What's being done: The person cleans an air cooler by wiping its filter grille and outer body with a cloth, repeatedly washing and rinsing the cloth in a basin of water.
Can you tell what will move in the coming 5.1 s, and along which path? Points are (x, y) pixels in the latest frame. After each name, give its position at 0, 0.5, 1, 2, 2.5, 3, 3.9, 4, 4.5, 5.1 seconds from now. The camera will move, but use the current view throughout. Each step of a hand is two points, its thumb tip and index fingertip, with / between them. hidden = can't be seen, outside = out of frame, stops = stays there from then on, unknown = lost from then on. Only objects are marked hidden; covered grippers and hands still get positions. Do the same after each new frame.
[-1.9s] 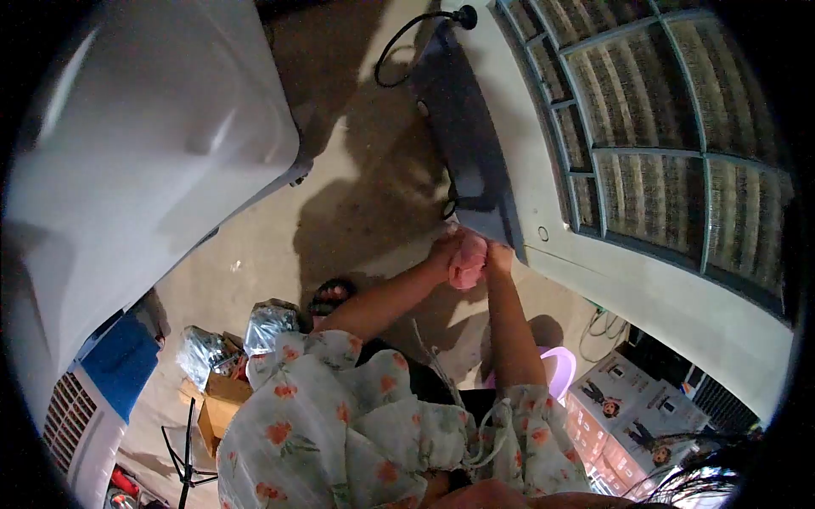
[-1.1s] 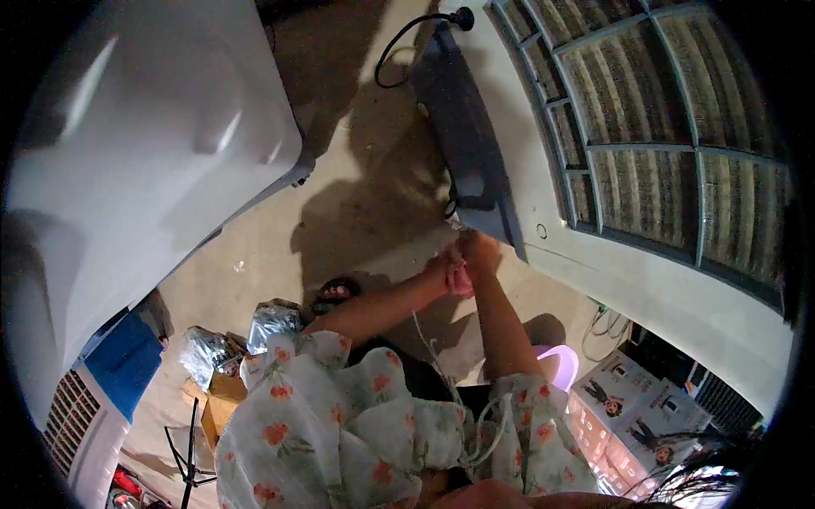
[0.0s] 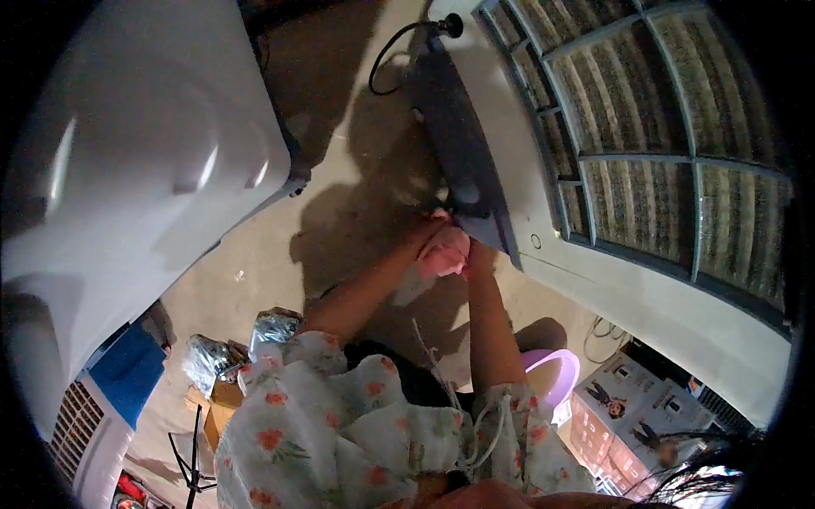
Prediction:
pink cloth: (444, 251) (444, 257) (437, 283) (451, 265) (447, 261) (453, 264) (452, 288) (441, 292) (415, 256) (426, 175)
left hand: (450, 232)/(450, 225) (443, 240)/(433, 224) (433, 261)/(429, 247) (453, 246)/(458, 242) (455, 249)/(448, 237) (444, 243)/(452, 242) (442, 262)/(457, 265) (428, 267)/(442, 269) (410, 221)/(421, 226) (434, 160)/(438, 167)
right hand: (465, 232)/(464, 228) (469, 240)/(466, 231) (454, 258)/(454, 251) (462, 245)/(464, 240) (463, 248)/(450, 243) (472, 231)/(468, 226) (465, 242)/(459, 241) (467, 256)/(454, 257) (454, 242)/(442, 233) (450, 287)/(449, 278)

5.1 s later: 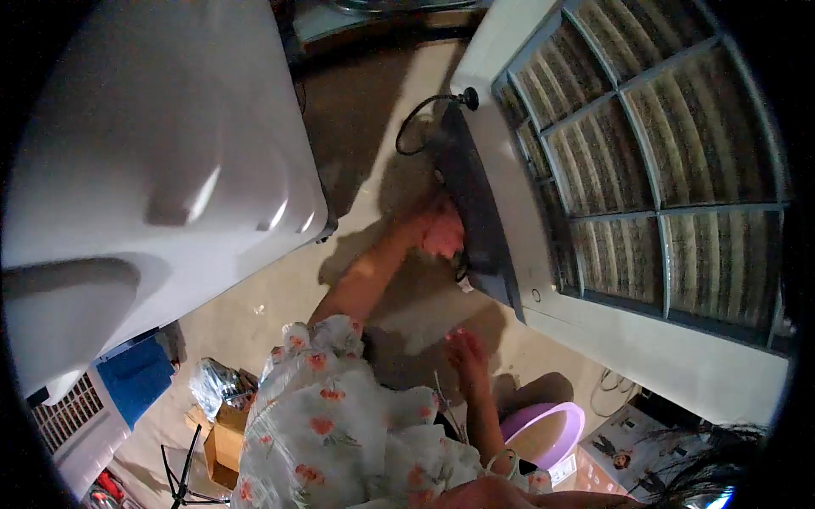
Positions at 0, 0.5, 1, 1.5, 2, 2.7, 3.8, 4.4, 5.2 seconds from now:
pink cloth: (444, 233) (443, 233) (439, 230) (443, 255) (467, 266) (536, 390) (567, 280) (531, 303) (522, 298)
left hand: (452, 219)/(455, 225) (435, 194)/(437, 215) (437, 197)/(443, 215) (436, 198)/(452, 209) (474, 263)/(471, 258) (542, 373)/(537, 370) (502, 450)/(501, 434) (527, 450)/(528, 438) (558, 450)/(557, 437)
right hand: (460, 339)/(460, 331) (459, 345)/(457, 336) (461, 346)/(455, 338) (467, 337)/(460, 331) (479, 327)/(472, 318) (561, 390)/(549, 363) (566, 280)/(585, 280) (540, 298)/(547, 284) (514, 311)/(526, 291)

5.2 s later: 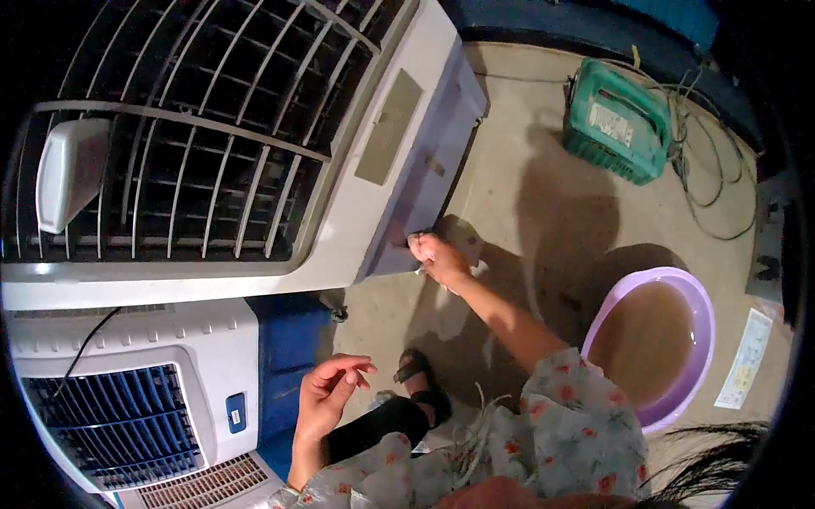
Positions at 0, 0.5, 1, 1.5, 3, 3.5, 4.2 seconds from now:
pink cloth: (422, 248) (439, 274) (404, 255) (452, 176) (415, 207) (467, 138) (472, 91)
left hand: (356, 373)/(365, 361) (357, 375)/(367, 364) (304, 345)/(302, 322) (307, 289)/(289, 271) (312, 282)/(291, 269) (308, 293)/(289, 285) (307, 290)/(291, 281)
right hand: (427, 262)/(417, 242) (437, 260)/(440, 244) (406, 260)/(410, 244) (451, 167)/(467, 154) (409, 223)/(417, 194) (474, 124)/(476, 110) (473, 67)/(477, 55)

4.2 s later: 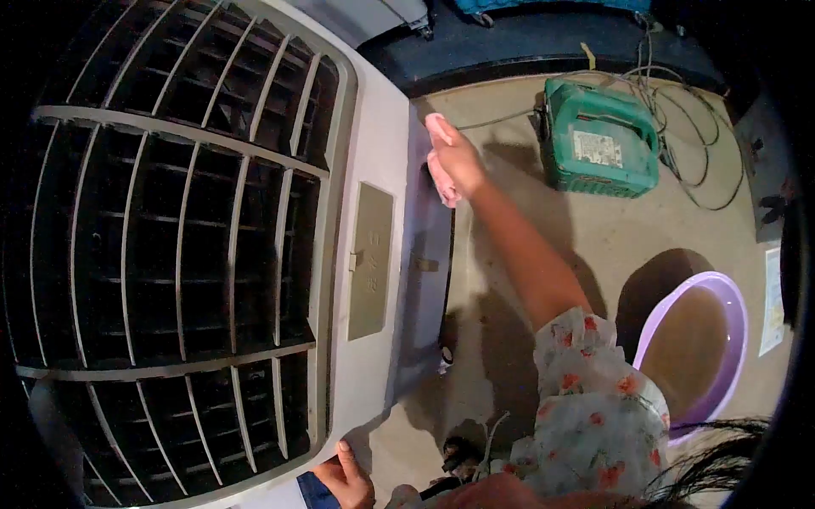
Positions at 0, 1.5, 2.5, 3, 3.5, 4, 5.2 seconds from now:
pink cloth: (441, 163) (376, 433) (349, 437) (371, 187) (388, 172) (440, 345) (330, 446)
left hand: (333, 445)/(313, 436) (328, 448)/(305, 427) (356, 447)/(298, 431) (355, 449)/(301, 429) (360, 449)/(300, 430) (350, 442)/(288, 432) (351, 444)/(279, 445)
right hand: (434, 134)/(434, 118) (374, 456)/(364, 456) (356, 446)/(344, 431) (376, 201)/(367, 166) (389, 174)/(388, 150) (438, 338)/(422, 296) (315, 463)/(295, 451)

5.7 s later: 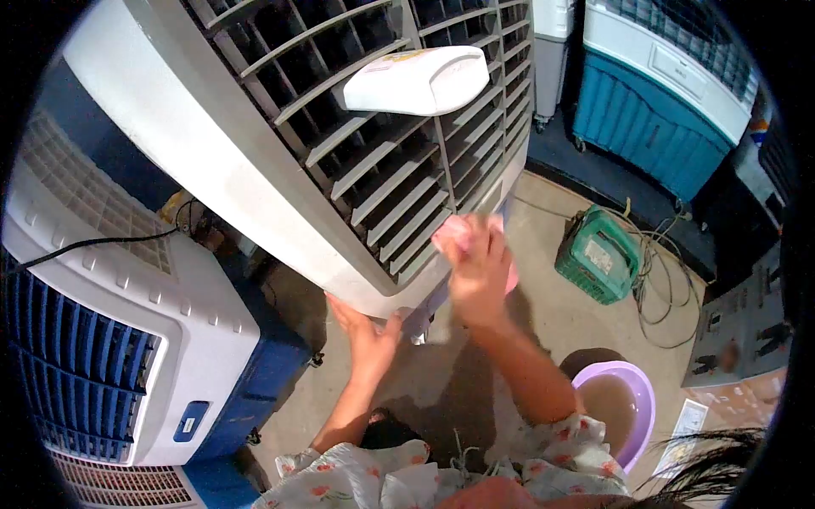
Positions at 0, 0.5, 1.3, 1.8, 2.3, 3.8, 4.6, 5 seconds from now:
pink cloth: (466, 244) (426, 330) (506, 184) (486, 200) (524, 216) (553, 132) (526, 144) (526, 134)
right hand: (444, 256)/(448, 240) (427, 311)/(409, 284) (499, 203)/(489, 182) (488, 217)/(475, 189) (532, 193)/(525, 169) (539, 141)/(534, 131) (527, 154)/(508, 136) (534, 152)/(516, 130)

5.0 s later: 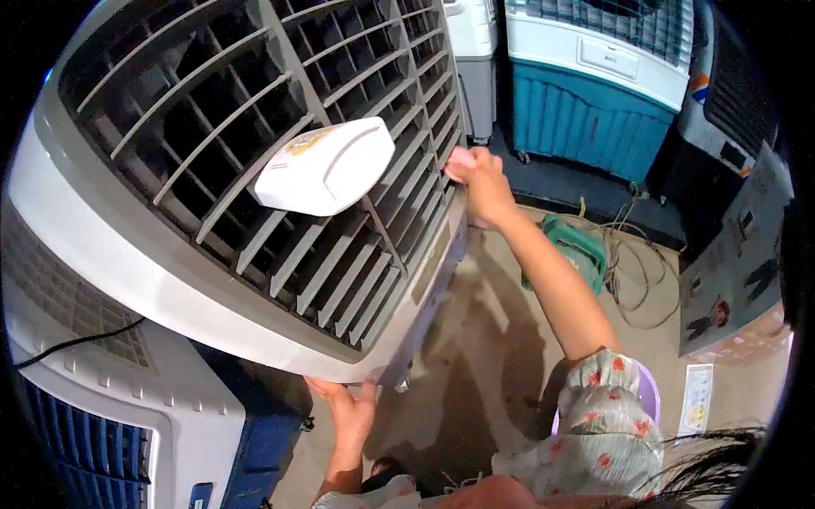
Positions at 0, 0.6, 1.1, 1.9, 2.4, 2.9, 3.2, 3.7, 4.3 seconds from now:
pink cloth: (462, 168) (444, 216) (421, 261) (628, 411) (662, 377) (662, 377) (662, 377) (662, 377) (667, 338)
purple plastic basin: (611, 407) (611, 407) (611, 407) (611, 407) (613, 421) (624, 389) (632, 370) (641, 357) (639, 361)
left hand: (365, 380)/(322, 357) (369, 382)/(310, 361) (371, 380)/(306, 364) (534, 440)/(532, 425) (551, 444)/(543, 445) (585, 358)/(579, 351) (600, 332)/(595, 329) (611, 342)/(607, 337) (626, 352)/(626, 341)
right hand: (473, 185)/(451, 167) (446, 222)/(426, 203) (418, 262)/(407, 243) (604, 417)/(607, 405) (629, 424)/(639, 409) (644, 426)/(648, 427) (655, 408)/(659, 411) (671, 357)/(677, 355) (646, 359)/(645, 349)

